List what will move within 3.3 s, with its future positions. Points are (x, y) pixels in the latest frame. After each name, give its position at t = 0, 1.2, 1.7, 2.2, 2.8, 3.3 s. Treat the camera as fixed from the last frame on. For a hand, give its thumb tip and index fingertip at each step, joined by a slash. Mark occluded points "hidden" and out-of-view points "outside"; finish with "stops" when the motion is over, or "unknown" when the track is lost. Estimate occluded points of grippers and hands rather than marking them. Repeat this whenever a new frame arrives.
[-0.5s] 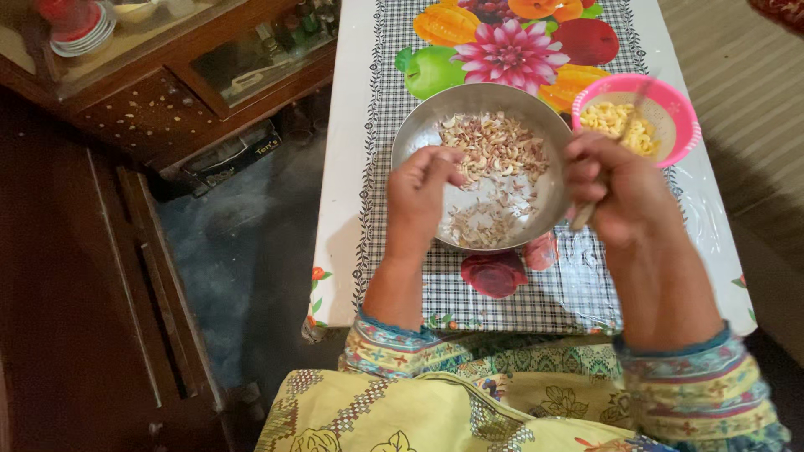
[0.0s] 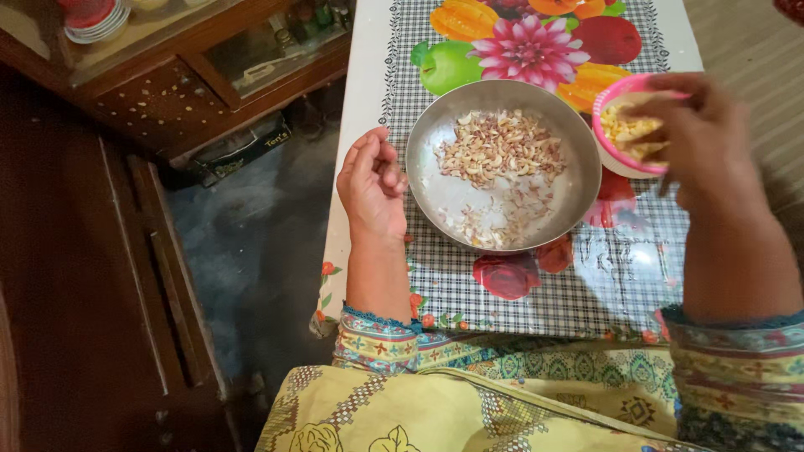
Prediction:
small kitchen knife: hidden (603, 148) (579, 143) (584, 138) (589, 136) (575, 143)
left hand: (372, 138)/(381, 131) (460, 159)/(456, 154) (441, 142)/(437, 147) (442, 116)/(444, 118) (429, 150)/(431, 148) (449, 140)/(436, 147)
right hand: (652, 104)/(654, 85) (616, 169)/(609, 155) (594, 163)/(587, 146) (600, 158)/(592, 143) (605, 157)/(599, 142) (589, 161)/(585, 144)

